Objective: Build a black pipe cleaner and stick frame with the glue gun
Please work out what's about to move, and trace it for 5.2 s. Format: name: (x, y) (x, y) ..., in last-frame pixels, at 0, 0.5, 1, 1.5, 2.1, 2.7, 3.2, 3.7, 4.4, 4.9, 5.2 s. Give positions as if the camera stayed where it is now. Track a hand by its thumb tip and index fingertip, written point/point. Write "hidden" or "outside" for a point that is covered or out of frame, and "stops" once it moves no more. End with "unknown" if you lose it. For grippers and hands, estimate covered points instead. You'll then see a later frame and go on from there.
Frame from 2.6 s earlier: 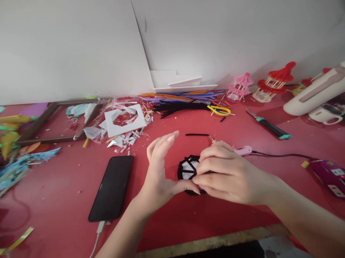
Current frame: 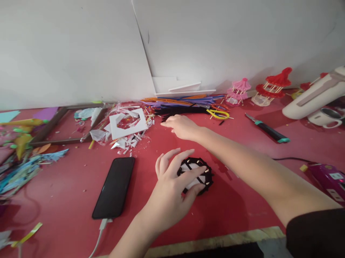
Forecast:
left hand: (195, 179)/(205, 169) (191, 180)/(194, 161) (170, 176)/(173, 165) (197, 207)/(179, 159) (198, 202)/(176, 164) (190, 193)/(183, 172) (192, 194)/(186, 171) (195, 200)/(185, 172) (198, 207)/(187, 173) stops
right hand: (169, 129)/(164, 128) (189, 133)/(184, 131) (225, 172)/(221, 171) (218, 173)/(212, 174) (220, 172)/(216, 174) (220, 172)/(216, 175) (219, 172)/(215, 175) (218, 172)/(214, 177) (219, 174)/(215, 178) stops

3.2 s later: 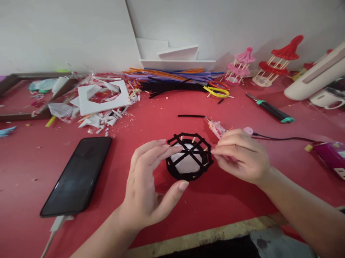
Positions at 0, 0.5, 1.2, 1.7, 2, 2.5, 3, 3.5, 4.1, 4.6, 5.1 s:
left hand: (182, 179)/(174, 146) (186, 187)/(172, 148) (190, 195)/(176, 149) (192, 198)/(177, 151) (192, 198)/(176, 150) (192, 198)/(177, 151) (192, 205)/(174, 152) (186, 200)/(171, 155) (187, 198)/(173, 153) (189, 199)/(175, 154) (191, 198)/(176, 154)
right hand: (217, 152)/(212, 155) (216, 152)/(211, 157) (217, 155)/(212, 158) (217, 155)/(214, 157) (219, 155)/(212, 156) (220, 155)/(211, 156) (220, 156)/(211, 156) (224, 156)/(210, 157) stops

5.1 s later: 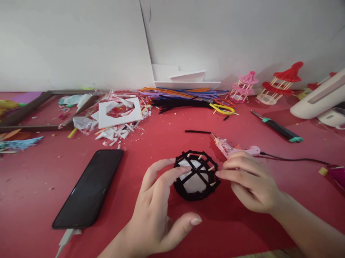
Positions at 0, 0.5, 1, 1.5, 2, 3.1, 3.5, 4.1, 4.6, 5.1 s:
black pipe cleaner and stick frame: (196, 175) (196, 174) (200, 175) (199, 178) (199, 178) (199, 178) (198, 179) (198, 177) (206, 183) (206, 183)
pink glue gun: (233, 152) (234, 153) (258, 147) (253, 179) (254, 178) (255, 181) (255, 182) (247, 151) (250, 148) (250, 148)
short black pipe cleaner piece: (198, 132) (198, 132) (198, 132) (198, 132) (198, 132) (198, 132) (198, 132) (198, 132) (197, 131) (209, 157)
left hand: (201, 220)/(186, 171) (197, 197)/(169, 154) (198, 198)/(175, 159) (192, 198)/(180, 161) (196, 197)/(180, 161) (194, 196)/(180, 162) (194, 195)/(179, 161) (192, 195)/(177, 162) (212, 251)/(171, 168) (186, 156)/(189, 156)
right hand: (235, 176)/(220, 178) (251, 158)/(234, 146) (251, 155)/(248, 155) (248, 177)/(246, 178) (251, 175)/(250, 180) unknown

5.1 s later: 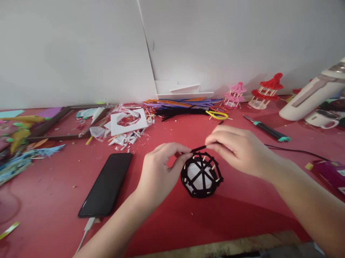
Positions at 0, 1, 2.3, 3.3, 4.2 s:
black pipe cleaner and stick frame: (201, 175) (202, 173) (203, 174) (203, 175) (202, 167)
short black pipe cleaner piece: (198, 149) (200, 162) (202, 166) (201, 167) (201, 164)
left hand: (184, 154)/(187, 153) (179, 165)/(180, 171) (185, 167)/(184, 176) (184, 167)/(183, 175) (182, 165)/(183, 172)
right hand: (210, 144)/(208, 148) (220, 166)/(225, 172) (218, 168)/(226, 176) (217, 169)/(225, 177) (217, 166)/(225, 174)

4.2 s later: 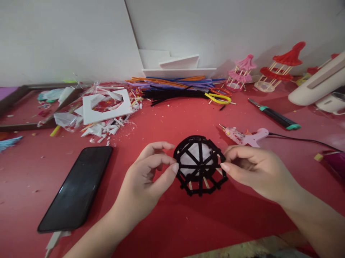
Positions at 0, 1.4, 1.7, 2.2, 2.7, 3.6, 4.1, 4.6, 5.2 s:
black pipe cleaner and stick frame: (200, 165) (199, 174) (190, 168) stops
pink glue gun: (246, 138) (246, 138) (246, 138) (245, 139) (248, 145) (255, 160) (254, 159) (254, 158) (259, 158)
short black pipe cleaner piece: (199, 166) (198, 170) (192, 164) stops
left hand: (174, 164)/(176, 171) (176, 169)/(172, 179) (168, 163)/(165, 172) stops
right hand: (219, 164)/(228, 172) (215, 167)/(223, 175) (229, 155)/(226, 154) (257, 144)/(243, 133) unknown

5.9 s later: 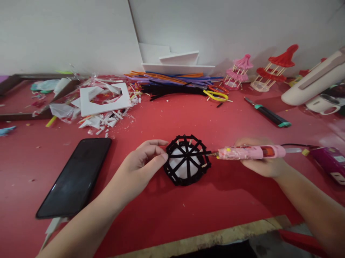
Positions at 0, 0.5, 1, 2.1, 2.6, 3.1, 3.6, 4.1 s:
pink glue gun: (248, 153) (248, 152) (248, 152) (236, 143) stops
left hand: (168, 154)/(164, 164) (168, 154)/(165, 165) (168, 154)/(164, 165) (171, 158)/(166, 167) stops
right hand: (241, 157)/(239, 159) (240, 157)/(240, 158) (241, 157)/(242, 157) (228, 148)/(224, 146) (219, 154)/(214, 153) (216, 153)/(213, 154) stops

